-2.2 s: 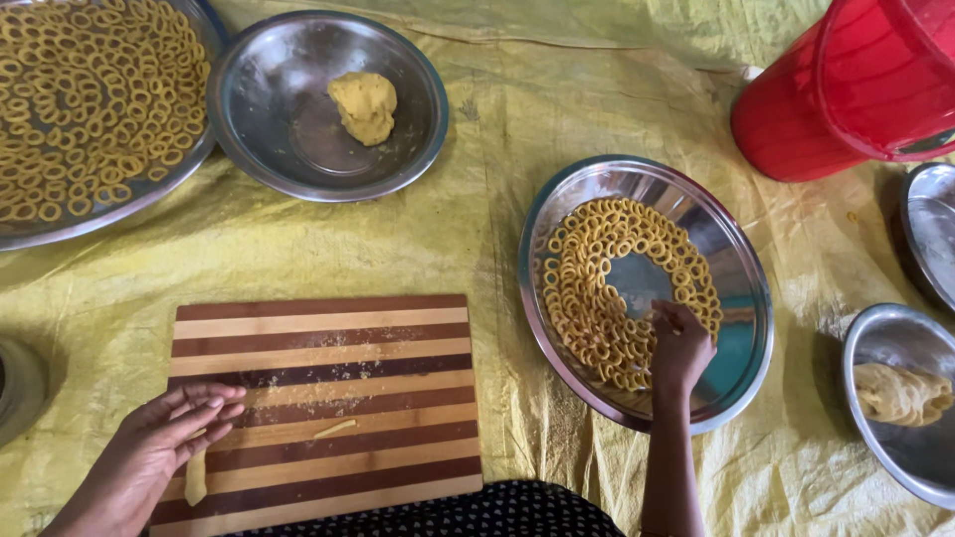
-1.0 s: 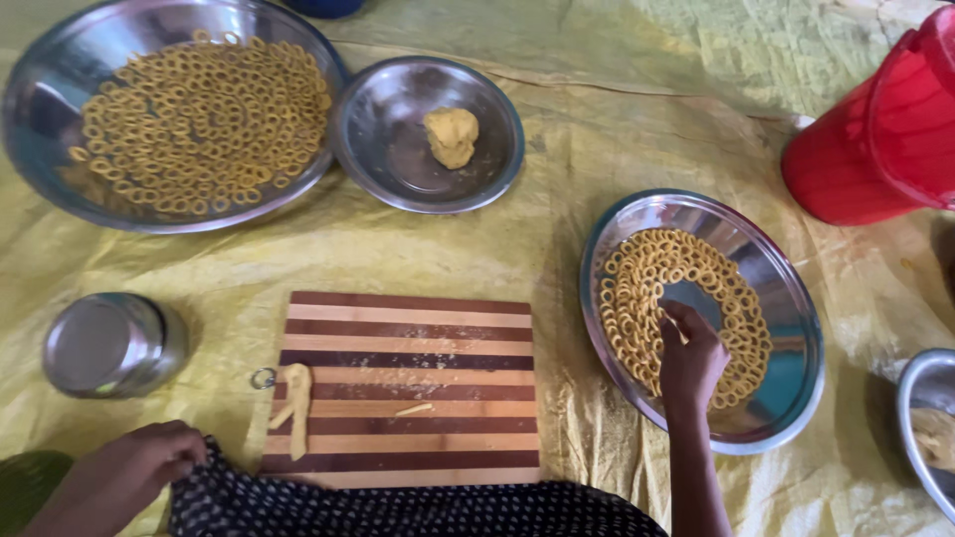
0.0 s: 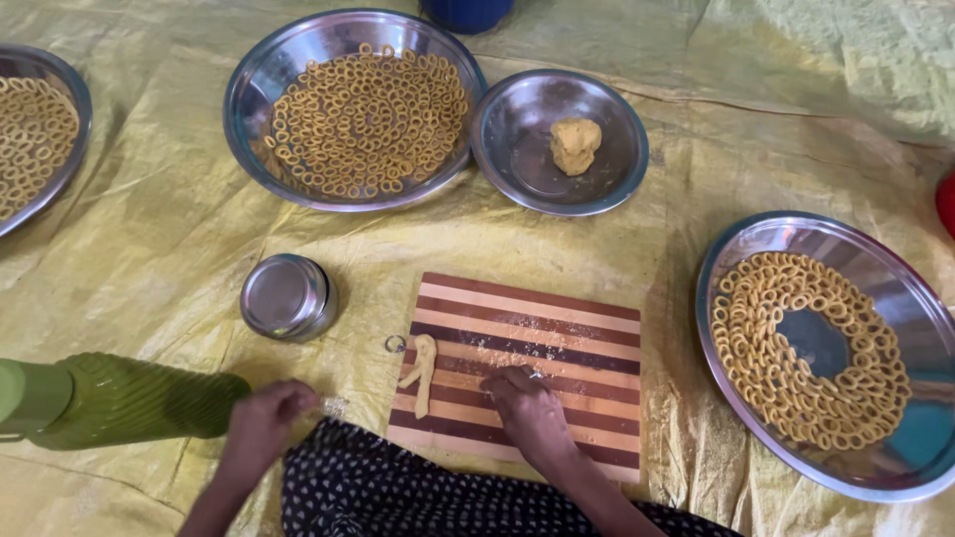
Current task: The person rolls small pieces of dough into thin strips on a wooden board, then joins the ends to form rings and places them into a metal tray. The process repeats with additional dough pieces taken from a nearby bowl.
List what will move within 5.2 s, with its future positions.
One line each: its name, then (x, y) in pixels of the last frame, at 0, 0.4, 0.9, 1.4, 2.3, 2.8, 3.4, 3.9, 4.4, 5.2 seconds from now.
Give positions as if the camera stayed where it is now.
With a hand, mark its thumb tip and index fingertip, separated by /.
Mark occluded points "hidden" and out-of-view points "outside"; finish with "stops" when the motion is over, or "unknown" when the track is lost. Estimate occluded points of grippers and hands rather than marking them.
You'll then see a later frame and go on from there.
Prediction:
thick dough strip: (424, 371) (424, 371) (442, 377) (506, 376) (495, 375) (446, 336) stops
thin dough rope: hidden hidden hidden hidden (415, 322) (449, 348) (523, 405) hidden hidden hidden
left hand: (302, 402)/(311, 396) (396, 384)/(390, 369) (432, 378)/(429, 367) (485, 366)/(487, 360) (398, 324)/(407, 315) (423, 344)/(431, 339) (455, 361)/(431, 307) (445, 355)/(433, 317) stops
right hand: (499, 392)/(488, 387) (471, 398)/(461, 399) (477, 401)/(477, 374) (490, 386)/(488, 367) (490, 384)/(487, 386) (473, 377)/(468, 332) (553, 408)/(542, 374) (490, 304)/(525, 270) (489, 359)/(531, 324) (503, 276)/(539, 247)

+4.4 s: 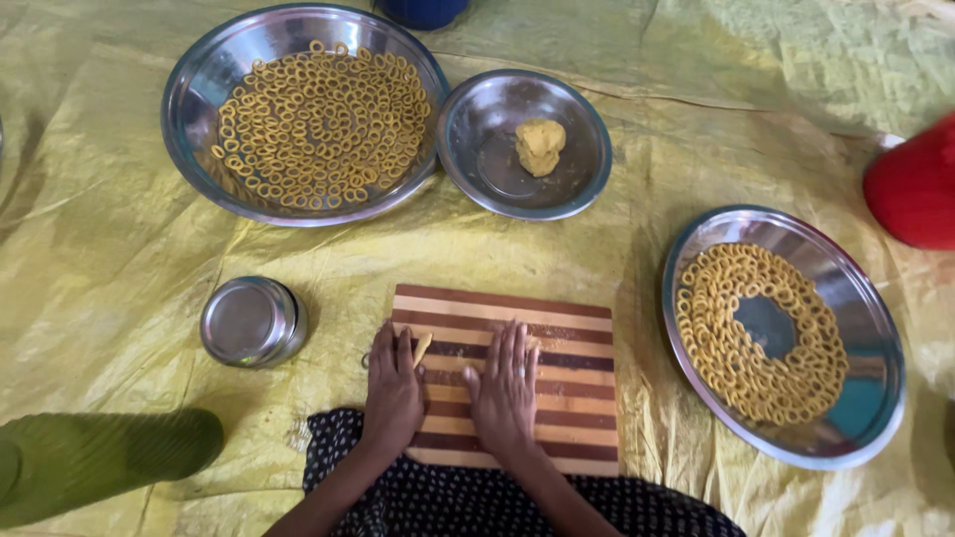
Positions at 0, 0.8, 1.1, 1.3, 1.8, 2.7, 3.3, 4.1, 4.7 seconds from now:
thin dough rope: hidden hidden hidden hidden (497, 435) (494, 420) (492, 409) (490, 344) (522, 435)
right hand: (464, 367)/(503, 327) (471, 280)/(506, 248) (468, 271)/(504, 238) (454, 341)/(490, 304) (451, 474)/(482, 427) (444, 329)/(480, 293) (484, 415)/(523, 379) (484, 298)/(515, 261) (514, 478)/(523, 414)

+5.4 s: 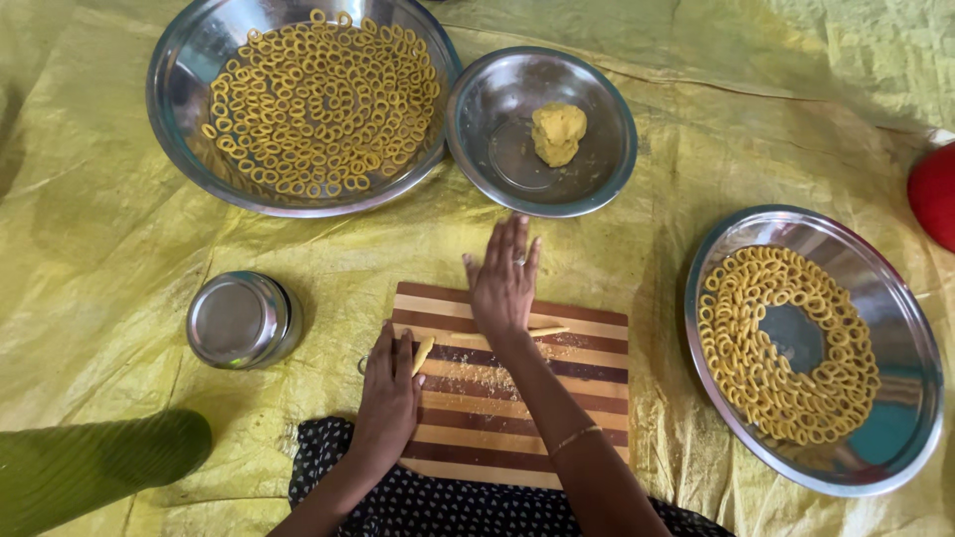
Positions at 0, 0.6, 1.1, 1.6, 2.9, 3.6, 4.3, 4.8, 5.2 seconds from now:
thin dough rope: (510, 334) (521, 443) (525, 373) (524, 372) (538, 331) (539, 388) (538, 351) (530, 393) (531, 436)
left hand: (421, 374)/(404, 332) (422, 376)/(402, 334) (425, 379)/(407, 333) (422, 377)/(404, 333) (419, 377)/(402, 334) (421, 380)/(407, 334) (455, 407)/(403, 329) stops
right hand: (467, 254)/(504, 219) (485, 481)/(505, 424) (467, 321)/(504, 281) (451, 324)/(484, 281) (553, 259)/(591, 228) (586, 380)/(625, 354) (554, 273)/(588, 241) (544, 357)/(573, 315) (522, 441)/(550, 392)

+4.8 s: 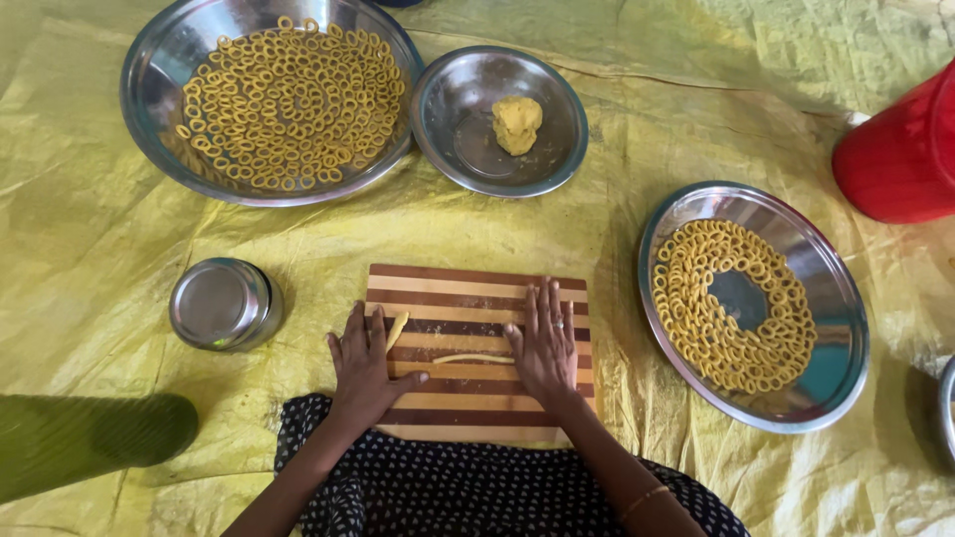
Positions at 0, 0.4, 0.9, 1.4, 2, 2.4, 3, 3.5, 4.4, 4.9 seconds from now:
thin dough rope: (500, 358) (501, 395) (504, 319) (500, 376) (505, 369) (505, 311) (498, 399) (511, 344) (498, 387) (506, 332)
left hand: (427, 376)/(374, 308) (429, 375)/(376, 307) (427, 377)/(375, 306) (429, 376)/(371, 306) (412, 365)/(389, 314) (411, 359)/(388, 309) (394, 352)/(381, 307) (405, 363)/(389, 310) (370, 351)/(346, 303) (366, 342)/(339, 305)
right hand: (510, 323)/(536, 285) (494, 401)/(517, 354) (486, 243)/(518, 212) (467, 360)/(493, 313) (427, 356)/(448, 311) (443, 239)/(473, 207) (406, 422)/(432, 370) (416, 293)/(446, 256) (427, 411)/(452, 355) (484, 292)/(513, 258)

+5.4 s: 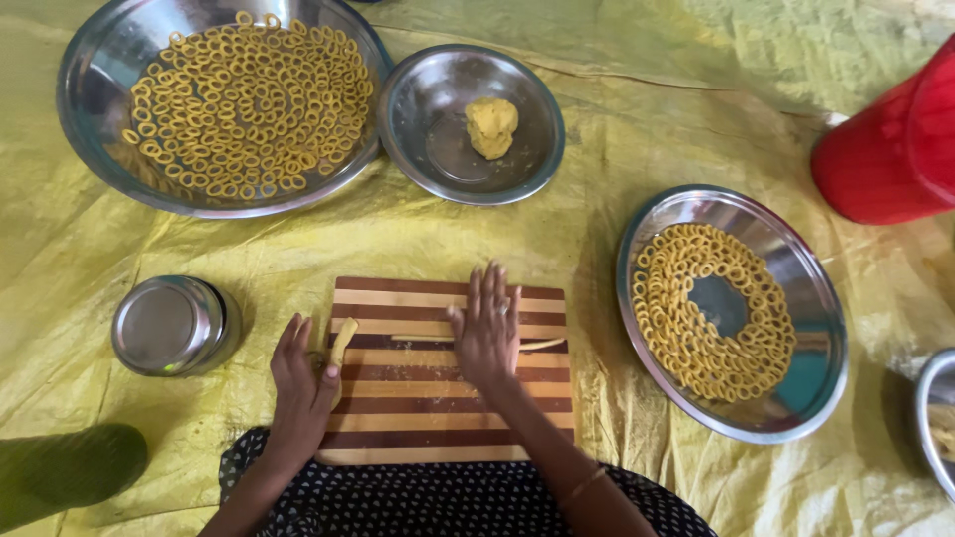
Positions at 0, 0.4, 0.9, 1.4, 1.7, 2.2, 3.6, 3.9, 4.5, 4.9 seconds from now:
thin dough rope: (479, 342) (476, 387) (484, 316) (474, 340) (467, 395) (473, 331) (473, 386) (456, 384) (445, 384) (442, 387)
left hand: (333, 364)/(309, 321) (336, 365)/(309, 322) (326, 359)/(303, 321) (327, 360)/(302, 323) (324, 364)/(301, 326) (321, 361)/(298, 323) (339, 380)/(314, 334) (393, 385)/(396, 369) (400, 391)/(401, 381) (392, 394)/(391, 384)
right hand: (448, 305)/(481, 266) (486, 401)/(515, 354) (521, 260)/(553, 226) (500, 317)/(530, 274) (498, 434)/(518, 381) (508, 289)/(537, 250) (437, 374)/(433, 357) (427, 369)/(421, 364) (439, 362)/(430, 351) (437, 364)/(429, 356)

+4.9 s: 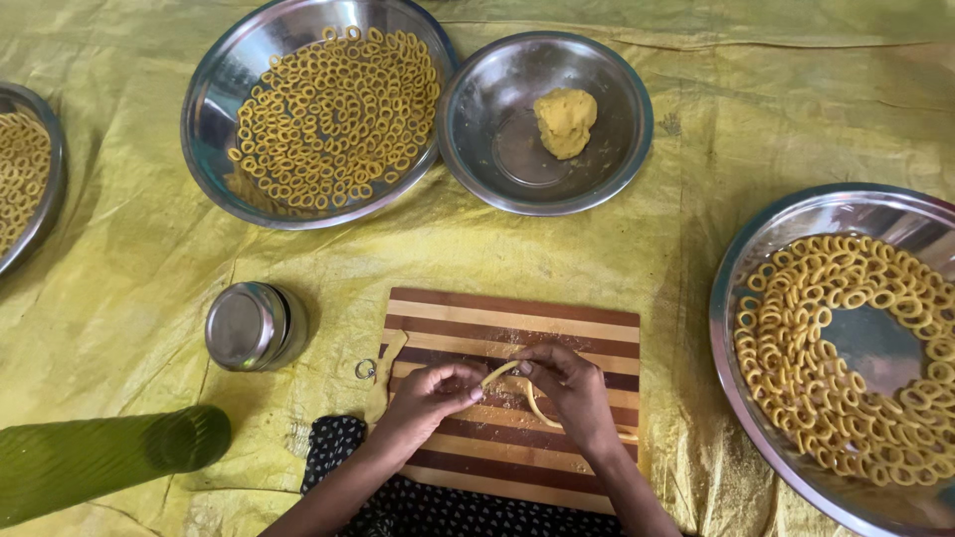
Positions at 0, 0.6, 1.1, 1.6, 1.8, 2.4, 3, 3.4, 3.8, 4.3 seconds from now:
thin dough rope: (531, 397) (517, 383) (534, 394) (552, 401) stops
small dough ring: hidden hidden hidden (482, 361) (482, 361) (482, 365) (444, 334) (445, 348) (456, 348) (458, 348)
left hand: (479, 395)/(481, 383) (449, 368)/(457, 366) (472, 368)/(473, 357) (479, 376)/(481, 371) (477, 374)/(477, 368) (476, 373)/(475, 368) (426, 336)/(434, 334) (443, 347)/(450, 342) (443, 340)/(459, 345) (441, 336)/(461, 339)
right hand: (526, 371)/(520, 360) (501, 385)/(496, 366) (498, 383)/(490, 378) (500, 386)/(491, 379) (501, 383)/(491, 378) (502, 384)/(492, 378) (474, 416)/(453, 399) (483, 407)/(464, 394) (473, 412)/(464, 393) (474, 410)/(465, 391)

